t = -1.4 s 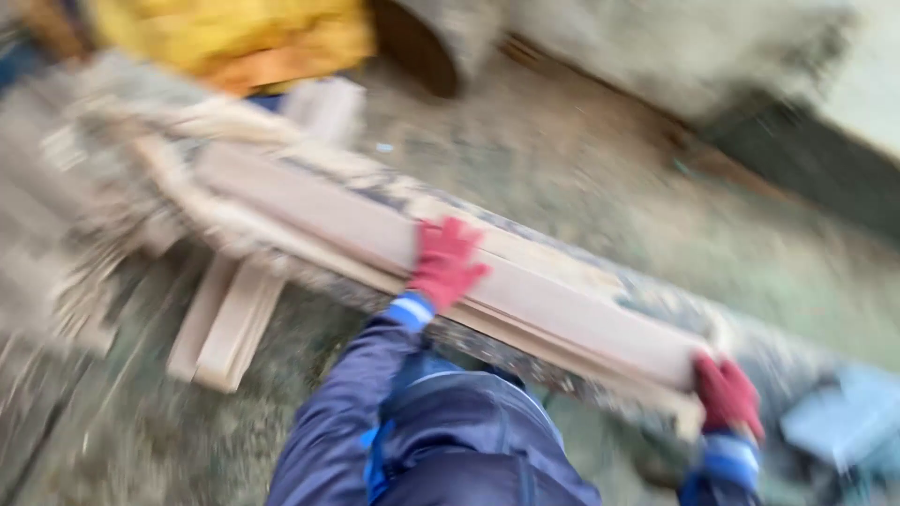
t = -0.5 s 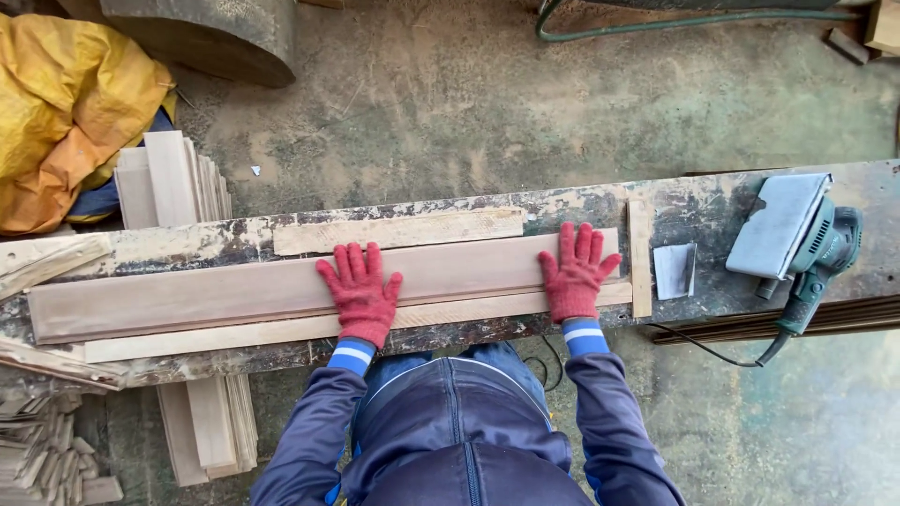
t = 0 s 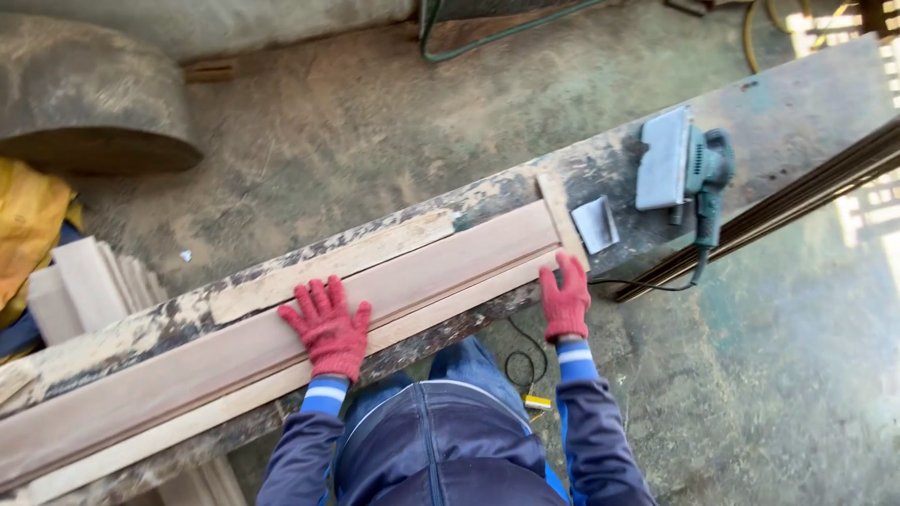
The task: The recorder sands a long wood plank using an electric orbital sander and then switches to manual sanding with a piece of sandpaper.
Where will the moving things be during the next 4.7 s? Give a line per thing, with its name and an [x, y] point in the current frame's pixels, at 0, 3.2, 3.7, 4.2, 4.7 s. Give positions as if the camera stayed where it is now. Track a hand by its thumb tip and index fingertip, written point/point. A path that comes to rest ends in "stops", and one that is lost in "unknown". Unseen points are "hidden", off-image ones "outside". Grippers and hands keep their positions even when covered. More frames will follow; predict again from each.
long pinkish wood plank: [274, 342] [289, 353] stops
teal electric orbital sander: [685, 169] hidden [246, 441] [196, 421] [83, 458]
left hand: [371, 304]/[335, 278] [438, 462]/[436, 394] [298, 424]/[324, 375] [235, 400]/[263, 367] [142, 401]/[187, 374]

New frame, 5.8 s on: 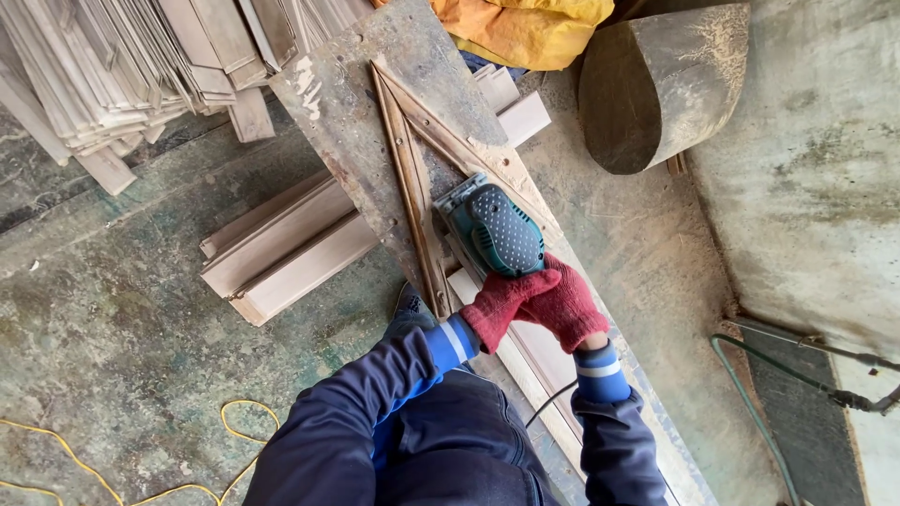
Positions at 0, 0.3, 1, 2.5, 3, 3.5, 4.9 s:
teal electric orbital sander: [495, 229] [512, 252] [607, 418] [479, 243] [522, 294] [560, 353] [516, 294]
left hand: [557, 269]/[531, 261] [575, 296]/[547, 285] [658, 500]/[650, 478] [541, 289]/[520, 279] [432, 174]/[428, 175] [429, 143]/[425, 146] [549, 369]/[515, 371]
right hand: [532, 268]/[514, 260] [538, 298]/[529, 283] [614, 483]/[619, 456] [502, 289]/[507, 282] [517, 354]/[542, 345] [551, 410]/[564, 405] [521, 354]/[539, 348]

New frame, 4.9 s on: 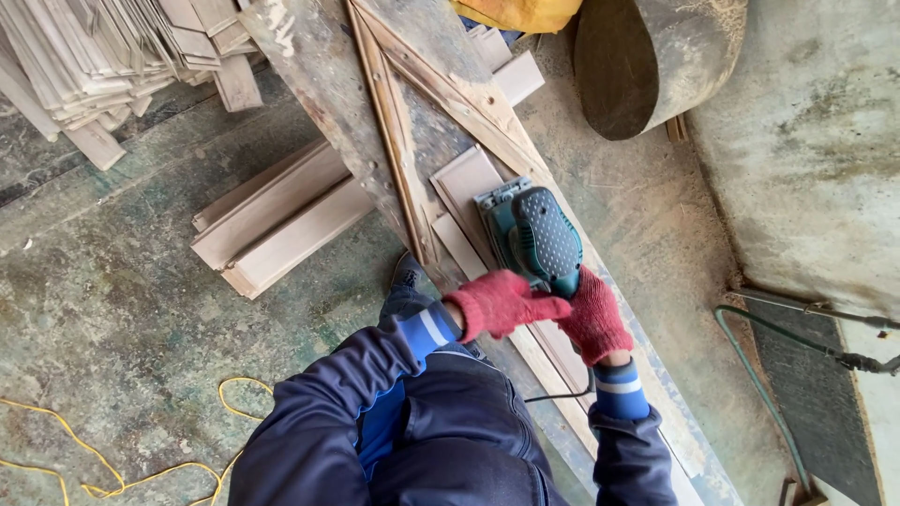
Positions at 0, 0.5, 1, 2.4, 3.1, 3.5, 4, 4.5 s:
teal electric orbital sander: [534, 236] [612, 395] [649, 450] [476, 181] [584, 319] [644, 451] [673, 497] [588, 374]
left hand: [572, 302]/[535, 311] [662, 456]/[638, 452] outside [546, 215]/[516, 213] [655, 387]/[608, 354] outside/[651, 475] outside [642, 421]/[606, 391]
right hand: [540, 296]/[558, 291] [611, 452]/[626, 434] [648, 503]/[656, 494] [507, 263]/[526, 239] [584, 391]/[603, 367] [629, 498]/[646, 477] outside [589, 434]/[607, 399]

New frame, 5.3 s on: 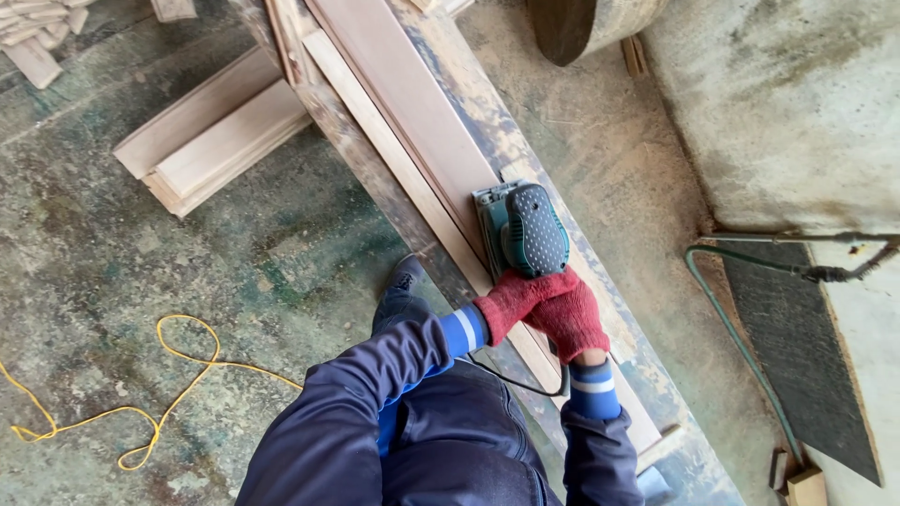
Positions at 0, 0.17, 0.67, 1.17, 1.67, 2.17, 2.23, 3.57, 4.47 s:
teal electric orbital sander: [525, 231] [568, 284] [655, 405] [596, 369] [569, 342] [660, 435] [667, 446] [682, 460] [624, 410]
left hand: [595, 269]/[557, 264] [640, 335]/[592, 314] [705, 481]/[683, 469] [671, 430]/[628, 405] [613, 395]/[614, 380] outside/[682, 476] outside/[678, 481] outside [693, 461]/[669, 442]
right hand: [517, 282]/[535, 272] [557, 335]/[574, 326] [638, 471]/[659, 442] [587, 438]/[611, 410] [575, 390]/[580, 377] [656, 500]/[663, 473] outside/[667, 482] outside/[708, 502] [663, 463]/[660, 447]

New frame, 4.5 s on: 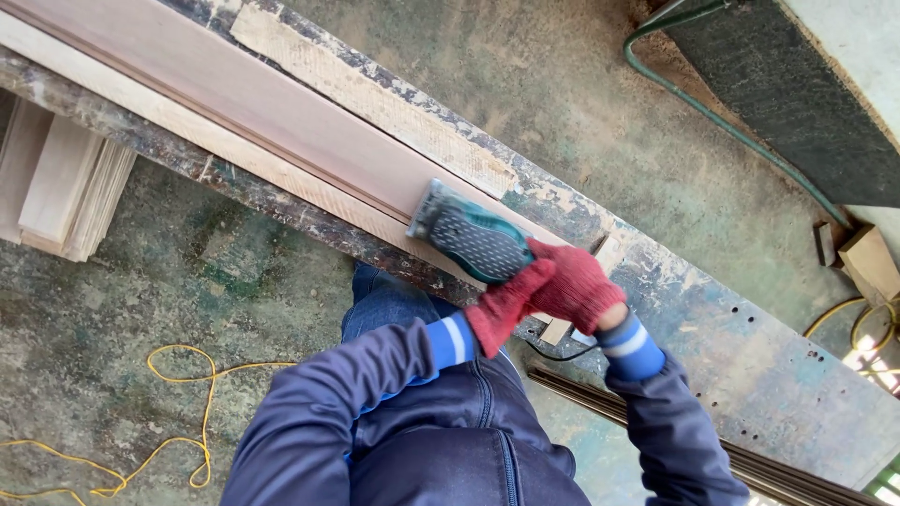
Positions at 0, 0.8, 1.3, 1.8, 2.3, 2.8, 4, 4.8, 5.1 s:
teal electric orbital sander: [471, 236] [574, 273] [453, 208] [317, 133] [228, 51] [409, 181] [498, 251] [622, 258] [612, 265]
left hand: [552, 259]/[542, 251] [660, 327]/[637, 313] [533, 244]/[513, 246] [398, 146]/[394, 159] [303, 56]/[322, 71] [479, 198]/[468, 208] [596, 276]/[567, 261] [702, 336]/[687, 332] [686, 340]/[678, 334]
right hand: [523, 275]/[525, 259] [611, 319]/[617, 314] [491, 255]/[498, 248] [345, 169]/[357, 158] [278, 97]/[295, 76] [455, 261]/[455, 195] [540, 329]/[544, 276] [641, 322]/[655, 315] [638, 330]/[644, 307]

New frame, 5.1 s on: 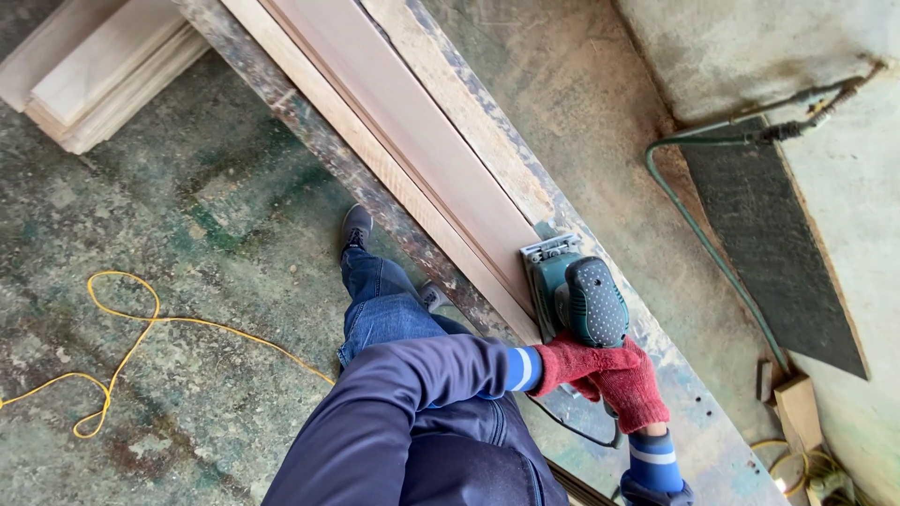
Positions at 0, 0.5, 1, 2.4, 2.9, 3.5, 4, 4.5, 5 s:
teal electric orbital sander: [579, 295] [484, 207] [318, 31] [483, 215] [590, 319] [690, 414] [661, 416] [664, 433] [664, 433]
left hand: [629, 360]/[622, 366] [541, 253]/[523, 261] [371, 46]/[386, 97] [525, 275]/[518, 288] [616, 389]/[599, 392] [511, 316]/[506, 316] [459, 263]/[466, 268] [449, 267]/[456, 266] [395, 249]/[406, 251]
right hand: [589, 361]/[598, 344] [507, 256]/[512, 258] [342, 78]/[358, 89] [480, 266]/[492, 277] [580, 380]/[586, 376] [657, 452]/[665, 440] [644, 461]/[629, 438] [643, 476]/[661, 483] [582, 393]/[618, 396]

